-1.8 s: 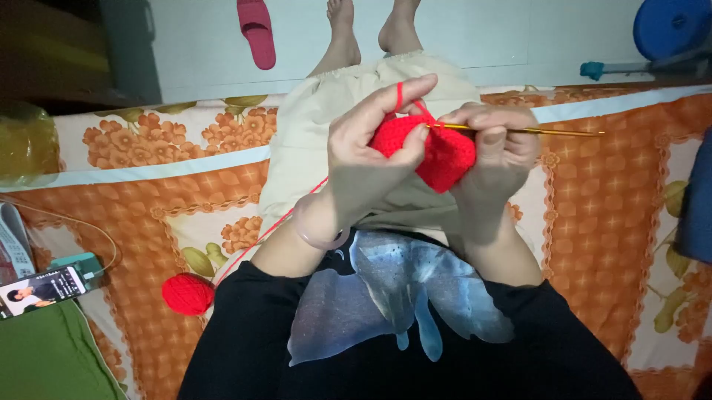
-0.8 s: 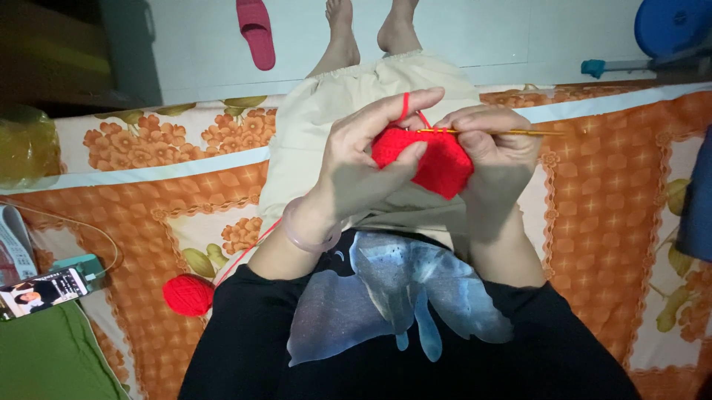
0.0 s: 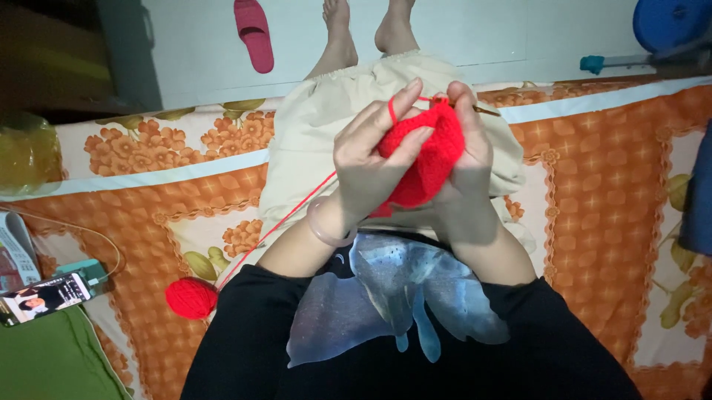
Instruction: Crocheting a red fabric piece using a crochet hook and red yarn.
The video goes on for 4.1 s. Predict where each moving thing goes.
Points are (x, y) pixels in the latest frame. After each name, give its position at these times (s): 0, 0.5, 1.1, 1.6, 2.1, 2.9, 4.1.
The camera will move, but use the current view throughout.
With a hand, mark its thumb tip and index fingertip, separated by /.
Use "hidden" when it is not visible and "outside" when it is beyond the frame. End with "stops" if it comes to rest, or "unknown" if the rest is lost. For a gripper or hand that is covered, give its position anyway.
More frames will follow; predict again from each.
gold crochet hook: (467, 106) (487, 133) (515, 145) (506, 134) (496, 136) (503, 123) (487, 175)
red crocheted piece: (427, 156) (421, 157) (424, 172) (412, 188) (422, 161) (425, 167) (416, 146)
left hand: (422, 127)/(412, 88) (431, 134)/(406, 77) (419, 144)/(419, 85) (410, 149)/(434, 94) (420, 137)/(414, 84) (412, 145)/(422, 99) (408, 124)/(418, 87)
right hand: (458, 105)/(445, 93) (463, 130)/(453, 119) (473, 135)/(457, 131) (474, 137)/(462, 138) (456, 128)/(449, 135) (471, 122)/(462, 126) (444, 133)/(431, 130)

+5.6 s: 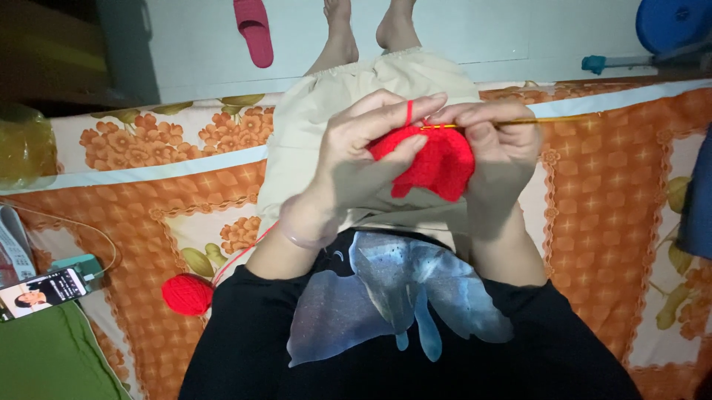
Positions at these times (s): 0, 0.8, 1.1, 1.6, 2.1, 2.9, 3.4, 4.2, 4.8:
gold crochet hook: (510, 122) (499, 155) (500, 161) (484, 123) (500, 159) (511, 179) (521, 161) (510, 175) (523, 150)
red crocheted piece: (429, 161) (414, 159) (422, 156) (423, 150) (414, 158) (404, 165) (396, 183) (406, 166) (399, 182)
left hand: (425, 135)/(432, 99) (424, 140)/(423, 93) (430, 133)/(415, 86) (426, 124)/(406, 65) (419, 141)/(420, 72) (408, 145)/(428, 84) (399, 160)/(445, 116) (416, 147)/(428, 88) (404, 162)/(436, 121)
right hand: (471, 118)/(463, 122) (449, 135)/(446, 141) (468, 132)/(460, 130) (468, 118)/(457, 106) (458, 144)/(446, 143) (462, 154)/(440, 155) (477, 153)/(452, 163) (464, 144)/(442, 161) (525, 144)/(457, 159)

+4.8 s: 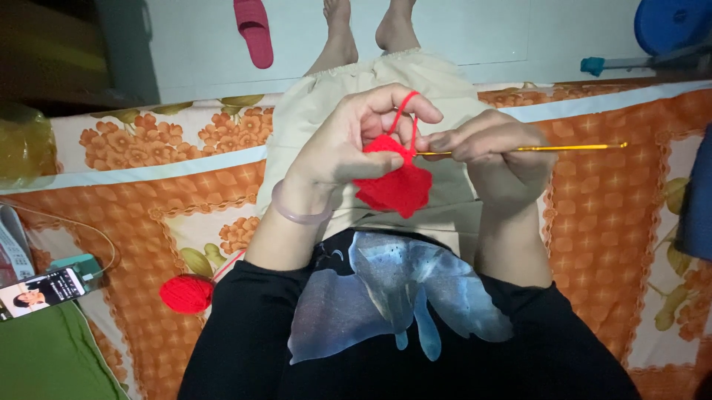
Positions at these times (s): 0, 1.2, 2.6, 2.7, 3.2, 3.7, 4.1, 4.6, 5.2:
gold crochet hook: (518, 149) (495, 119) (512, 123) (515, 124) (501, 179) (477, 189) (496, 171) (516, 167) (497, 124)
red crocheted piece: (396, 181) (427, 170) (424, 175) (423, 176) (417, 155) (424, 162) (424, 172) (414, 153) (426, 165)
left hand: (401, 161)/(433, 121) (418, 142)/(431, 88) (405, 153)/(425, 99) (407, 152)/(425, 99) (404, 132)/(425, 95) (419, 132)/(400, 75) (426, 138)/(420, 78) (401, 132)/(410, 91) (419, 139)/(431, 99)
right hand: (521, 143)/(454, 158) (474, 123)/(460, 123) (476, 131)/(465, 132) (477, 132)/(460, 133) (451, 140)/(438, 143) (453, 149)/(444, 133) (468, 149)/(458, 144) (478, 150)/(459, 146) (476, 127)/(458, 126)

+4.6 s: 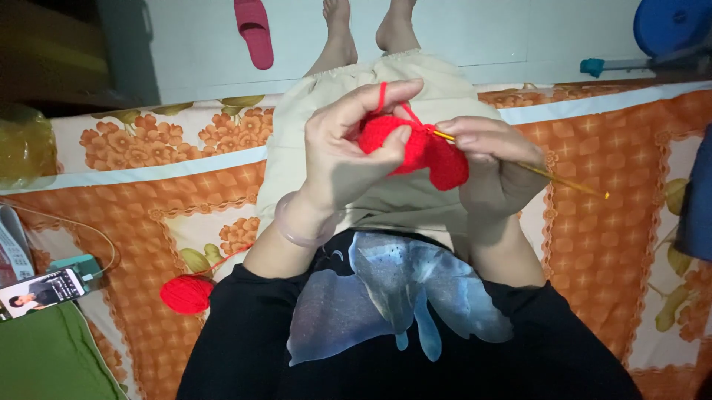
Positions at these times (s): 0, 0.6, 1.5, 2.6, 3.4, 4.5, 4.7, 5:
gold crochet hook: (518, 163) (499, 122) (503, 127) (525, 128) (507, 190) (511, 154) (511, 168) (528, 152)
red crocheted piece: (416, 150) (429, 162) (433, 163) (436, 164) (429, 153) (425, 158) (422, 156) (432, 164)
left hand: (403, 129)/(412, 88) (422, 136)/(433, 96) (431, 137)/(443, 95) (430, 143)/(437, 95) (427, 132)/(441, 99) (429, 143)/(414, 56) (424, 143)/(407, 53) (416, 131)/(408, 62)
right hand: (481, 147)/(462, 143) (479, 125)/(460, 124) (470, 128)/(464, 129) (489, 133)/(479, 131) (479, 153)/(446, 148) (473, 138)/(457, 135) (461, 139)/(454, 138) (496, 147)/(478, 139)

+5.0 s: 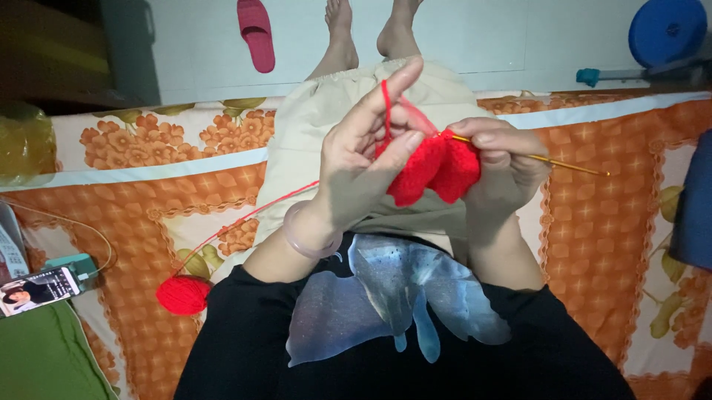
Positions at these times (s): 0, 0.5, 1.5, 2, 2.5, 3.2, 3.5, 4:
gold crochet hook: (527, 156) (530, 151) (518, 150) (522, 169) (511, 165) (509, 143) (496, 132) (509, 158)
left hand: (419, 134)/(412, 67) (418, 143)/(424, 98) (422, 137)/(395, 54) (425, 134)/(389, 69) (430, 140)/(388, 51) (426, 142)/(409, 60) (419, 141)/(407, 61) (421, 134)/(394, 47)
right hand: (496, 151)/(479, 142) (500, 149)/(488, 142) (480, 143)/(466, 136) (487, 156)/(467, 148) (475, 153)/(466, 140) (472, 137)/(465, 132) (467, 130)/(461, 118) (463, 141)/(458, 139)

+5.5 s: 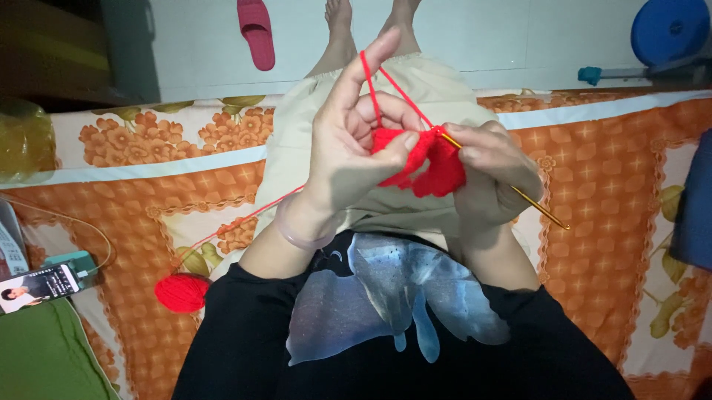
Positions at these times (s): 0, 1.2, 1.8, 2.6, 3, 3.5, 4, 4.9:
gold crochet hook: (507, 182) (500, 141) (501, 155) (491, 117) (487, 124) (498, 152) (513, 164) (522, 173)
red crocheted piece: (425, 160) (433, 164) (433, 163) (439, 136) (421, 151) (413, 159) (403, 167) (394, 170)
left hand: (420, 133)/(390, 38) (433, 140)/(425, 53) (449, 148)/(414, 70) (438, 128)/(428, 99) (421, 125)/(372, 43) (431, 136)/(392, 40) (423, 142)/(403, 47) (418, 145)/(427, 67)
right hand: (469, 152)/(462, 158) (472, 137)/(466, 130) (477, 147)/(475, 139) (472, 107)/(467, 92) (464, 116)/(461, 109) (464, 142)/(454, 133) (476, 146)/(459, 148) (505, 160)/(455, 159)

